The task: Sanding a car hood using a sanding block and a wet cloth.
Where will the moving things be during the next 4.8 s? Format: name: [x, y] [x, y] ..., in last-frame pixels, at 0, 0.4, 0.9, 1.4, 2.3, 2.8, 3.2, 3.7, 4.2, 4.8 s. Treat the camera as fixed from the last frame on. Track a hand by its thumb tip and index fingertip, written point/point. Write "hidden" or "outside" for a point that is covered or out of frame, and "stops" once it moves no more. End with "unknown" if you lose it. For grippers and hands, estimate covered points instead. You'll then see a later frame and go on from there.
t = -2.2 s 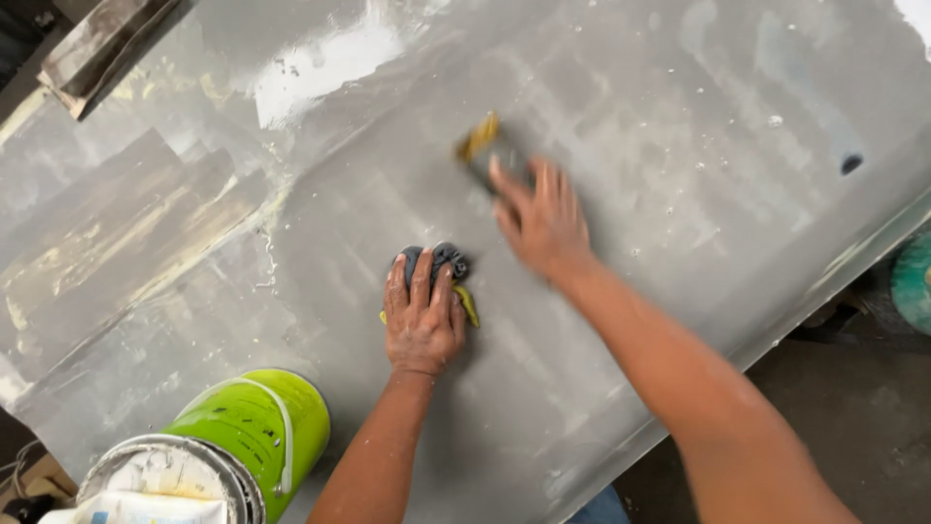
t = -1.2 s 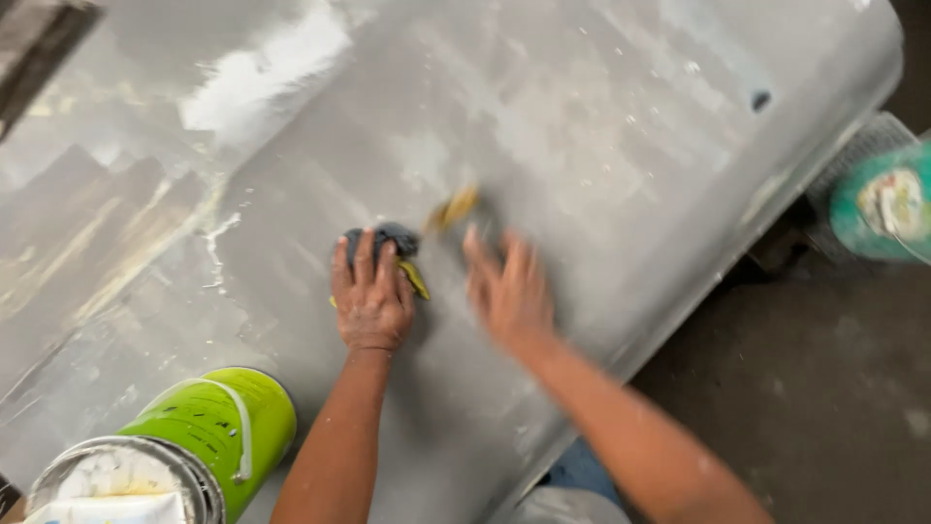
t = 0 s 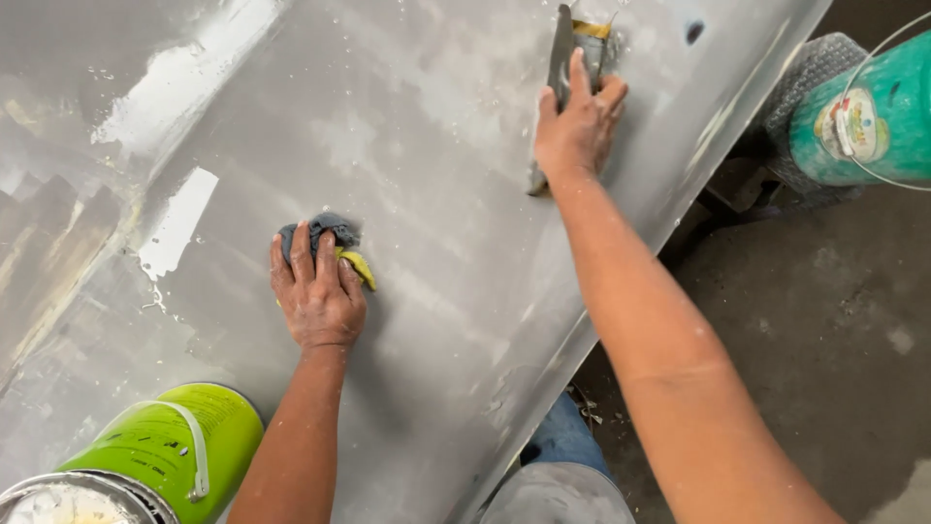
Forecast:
sanding block wrapped in dark sandpaper: [570, 99] [462, 262] [453, 256] [470, 306] [455, 368] [509, 179] [454, 335] [466, 312] [444, 128] [476, 126]
gray and yellow wet cloth: [324, 250] [369, 276] [602, 213] [569, 211] [636, 149] [630, 146] [613, 148] [603, 146] [573, 112] [582, 102]
left hand: [342, 262]/[329, 233] [369, 296]/[363, 271] [445, 260]/[366, 245] [489, 319]/[476, 277] [467, 394]/[466, 353] [528, 198]/[525, 148] [453, 355]/[465, 312] [483, 332]/[477, 290] [469, 147]/[454, 95] [500, 145]/[490, 92]
right hand: [548, 101]/[578, 58] [446, 266]/[466, 219] [586, 213]/[609, 167] [550, 241]/[556, 199] [635, 167]/[668, 141] [625, 168]/[659, 141] [586, 166]/[623, 133] [573, 172]/[599, 136] [553, 146]/[567, 102] [579, 134]/[585, 107]

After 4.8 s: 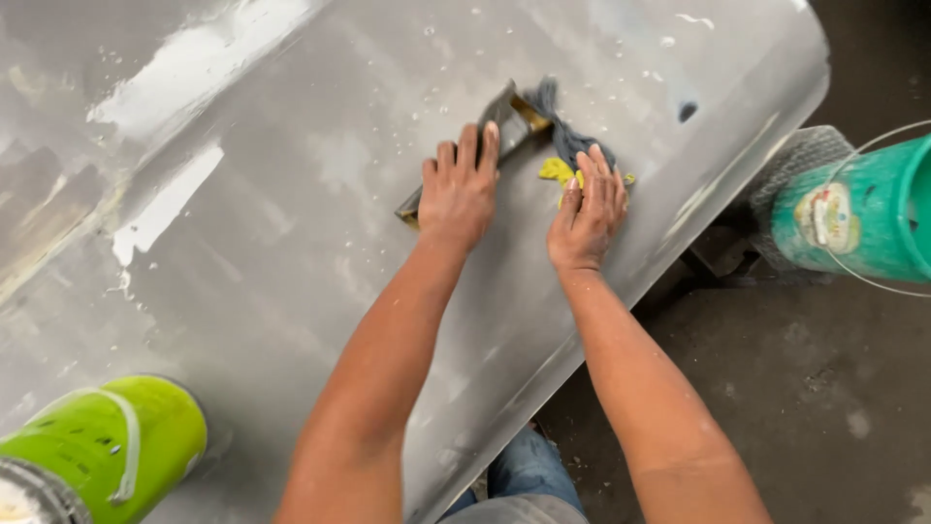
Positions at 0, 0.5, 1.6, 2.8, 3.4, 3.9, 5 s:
sanding block wrapped in dark sandpaper: [470, 157] [433, 312] [392, 177] [365, 174] [291, 258] [349, 343] [406, 185]
gray and yellow wet cloth: [575, 150] [567, 147] [560, 152] [557, 144] stops
left hand: [491, 178]/[488, 127] [431, 331]/[451, 289] [411, 192]/[398, 142] [382, 186]/[372, 137] [317, 253]/[281, 221] [371, 346]/[348, 311] [419, 195]/[412, 146]
right hand: [568, 179]/[577, 155] [539, 184]/[559, 152] [518, 185]/[537, 147] [515, 182]/[533, 144] [517, 180]/[534, 143] [519, 175]/[533, 141] [521, 182]/[530, 149]

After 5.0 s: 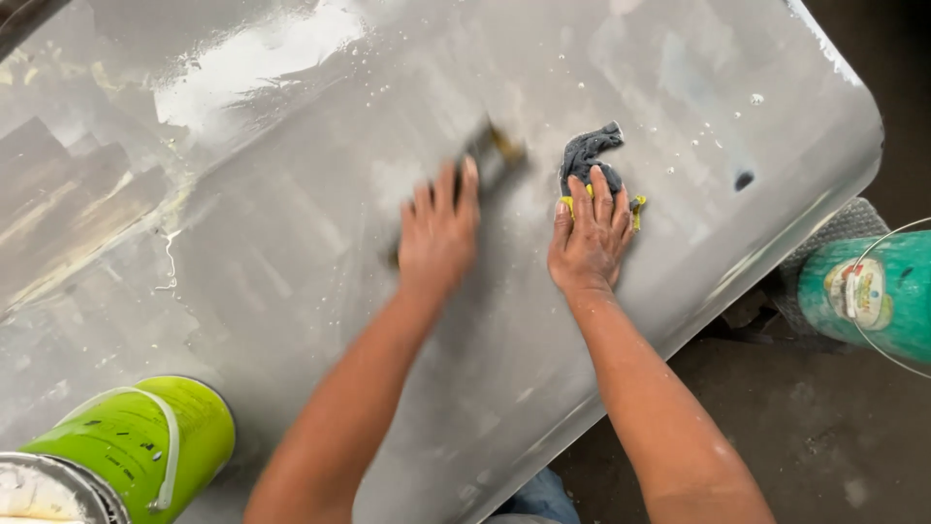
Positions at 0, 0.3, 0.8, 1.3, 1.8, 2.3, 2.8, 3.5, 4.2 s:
sanding block wrapped in dark sandpaper: [451, 198] [428, 352] [357, 394] [334, 437] [450, 300] [431, 420] [356, 517] [384, 488] [419, 452]
gray and yellow wet cloth: [596, 178] [595, 176] [507, 81] [498, 281] [582, 309] [586, 321] [604, 317] stops
left hand: [461, 209]/[463, 162] [439, 367]/[440, 328] [380, 406]/[358, 369] [356, 436]/[329, 410] [470, 316]/[465, 273] [448, 436]/[452, 396] outside/[376, 503] [392, 507]/[406, 471] [431, 472]/[445, 433]
right hand: [559, 210]/[572, 180] [561, 208]/[574, 177] [466, 114]/[483, 61] [511, 307]/[497, 273] [558, 331]/[582, 302] [585, 338]/[611, 321] [605, 339]/[632, 328] stops

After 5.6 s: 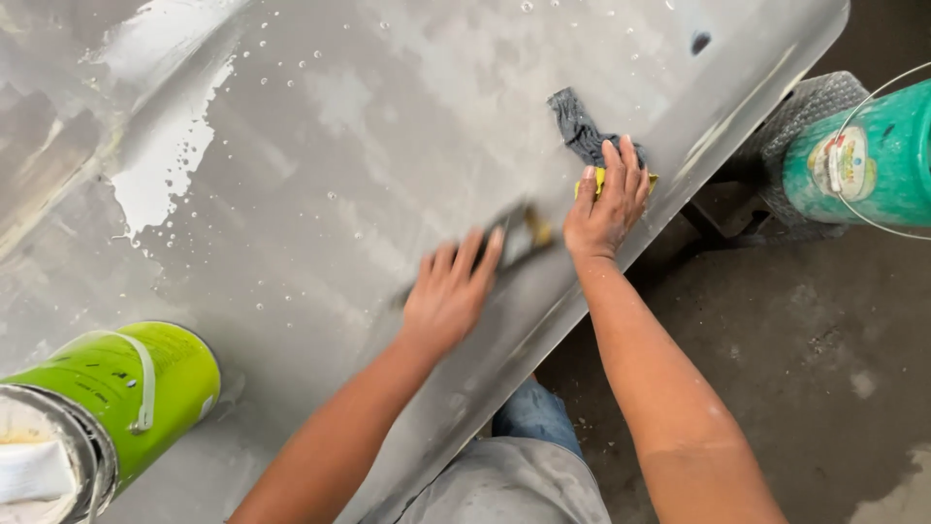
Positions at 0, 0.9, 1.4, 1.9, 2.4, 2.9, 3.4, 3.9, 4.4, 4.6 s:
sanding block wrapped in dark sandpaper: [474, 259] [416, 360] [436, 184] [326, 122] [389, 302] [387, 135] [329, 51] [398, 296] [368, 186] [403, 316]
gray and yellow wet cloth: [596, 148] [596, 147] [596, 137] [537, 98] [544, 100] [526, 98] [503, 117] [501, 114] [496, 127] [501, 128]
left hand: [486, 278]/[496, 232] [430, 374]/[438, 337] [452, 209]/[446, 154] [352, 128]/[317, 74] [411, 313]/[399, 271] [397, 150]/[383, 92] [357, 59]/[320, 0] [416, 307]/[404, 269] [393, 196]/[366, 141] [424, 322]/[403, 283]
right hand: [587, 171]/[605, 146] [601, 168]/[622, 147] [585, 156]/[611, 126] [512, 131]/[526, 86] [519, 135]/[536, 87] [496, 138]/[508, 92] [476, 150]/[483, 107] [478, 150]/[486, 109] [473, 164]/[477, 124] [477, 167]/[481, 126]

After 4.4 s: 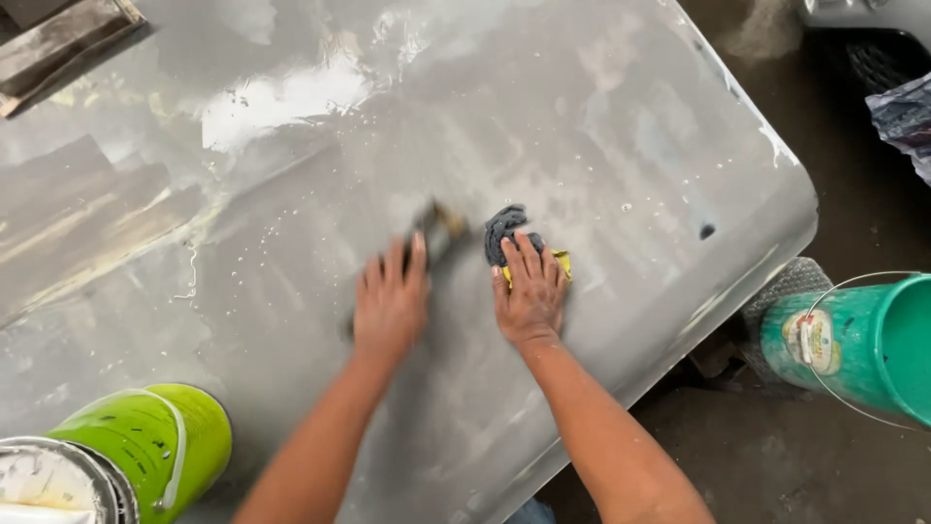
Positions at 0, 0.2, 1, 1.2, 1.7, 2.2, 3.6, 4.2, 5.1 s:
sanding block wrapped in dark sandpaper: [406, 271] [405, 392] [371, 331] [321, 186] [368, 353] [403, 360] [326, 494] [511, 321] [584, 303]
gray and yellow wet cloth: [521, 247] [524, 249] [524, 240] [519, 244] [522, 239] [512, 235] [371, 316] [639, 296] [645, 322]
left hand: [423, 283]/[415, 236] [422, 401]/[413, 362] [382, 340]/[376, 303] [346, 191]/[320, 148] [380, 370]/[375, 328] [418, 376]/[415, 336] [345, 498]/[322, 470] [526, 342]/[535, 302] [593, 328]/[612, 287]
right hand: [496, 272]/[506, 241] [498, 274]/[508, 243] [499, 261]/[512, 231] [499, 266]/[511, 236] [498, 259]/[509, 228] [492, 256]/[504, 221] [371, 349]/[350, 318] [610, 317]/[646, 298] [627, 326]/[653, 312]

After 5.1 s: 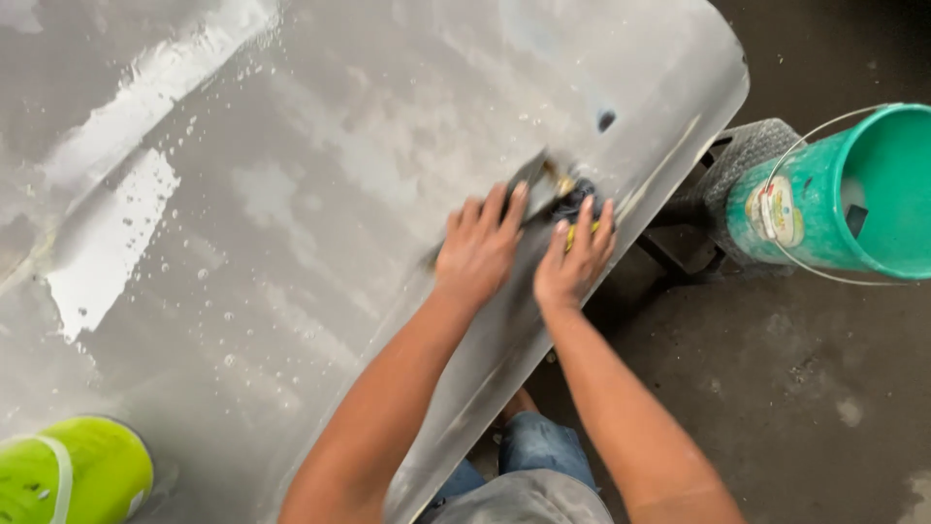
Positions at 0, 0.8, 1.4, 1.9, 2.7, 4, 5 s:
sanding block wrapped in dark sandpaper: [495, 214] [481, 245] [530, 156] [439, 300] [442, 242] [391, 319] [371, 167]
gray and yellow wet cloth: [579, 214] [600, 153] [612, 145] [606, 155] [576, 139] [566, 134] [505, 103]
left hand: [514, 237]/[517, 186] [498, 270]/[503, 217] [548, 182]/[550, 130] [458, 317]/[463, 270] [456, 257]/[459, 213] [410, 339]/[403, 296] [389, 186]/[382, 137]
right hand: [560, 225]/[585, 199] [599, 167]/[617, 146] [604, 166]/[618, 146] [617, 174]/[630, 152] [553, 161]/[571, 129] [543, 159]/[562, 121] [481, 131]/[500, 91]

